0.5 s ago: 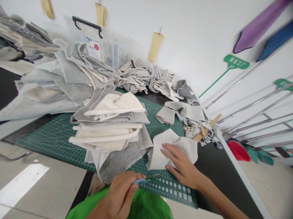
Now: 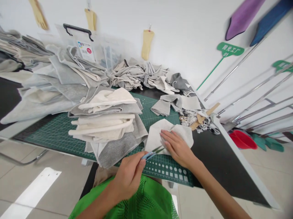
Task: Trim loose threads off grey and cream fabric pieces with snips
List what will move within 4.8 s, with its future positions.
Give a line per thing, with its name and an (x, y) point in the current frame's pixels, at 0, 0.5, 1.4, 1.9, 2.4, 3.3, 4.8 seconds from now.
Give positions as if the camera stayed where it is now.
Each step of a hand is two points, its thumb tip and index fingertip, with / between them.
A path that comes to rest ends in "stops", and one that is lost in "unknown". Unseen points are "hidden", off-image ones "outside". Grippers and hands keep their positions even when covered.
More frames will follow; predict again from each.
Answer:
blue-handled thread snips: (152, 153) (168, 136) hidden hidden hidden hidden hidden
pale grey-white fabric piece: (169, 136) (181, 145) (177, 142) stops
left hand: (144, 162)/(149, 154) (166, 138)/(167, 131) (168, 146)/(168, 134) stops
right hand: (167, 143)/(161, 134) (173, 132)/(170, 130) (170, 137)/(170, 135) stops

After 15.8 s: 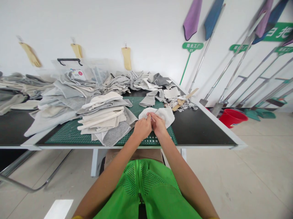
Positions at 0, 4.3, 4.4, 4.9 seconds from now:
blue-handled thread snips: hidden (140, 127) (138, 125) (150, 108)
pale grey-white fabric piece: (157, 116) (98, 96) stops
folded grey fabric piece: (147, 102) (141, 112) (142, 113) (154, 118)
left hand: (151, 122)/(151, 114) (138, 134)/(140, 125) (136, 131)/(139, 123) (149, 111)/(149, 107)
right hand: (151, 114)/(152, 113) (152, 122)/(145, 118) (153, 120)/(148, 115) (149, 103)/(150, 107)

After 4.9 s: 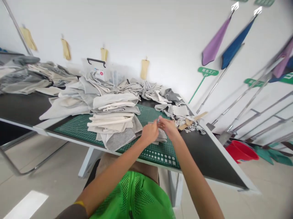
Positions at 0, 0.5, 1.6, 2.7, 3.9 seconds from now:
folded grey fabric piece: (160, 133) (154, 132) stops
left hand: (158, 124)/(158, 120) (154, 130)/(154, 123) stops
right hand: (160, 117)/(159, 121) (155, 122)/(156, 124) stops

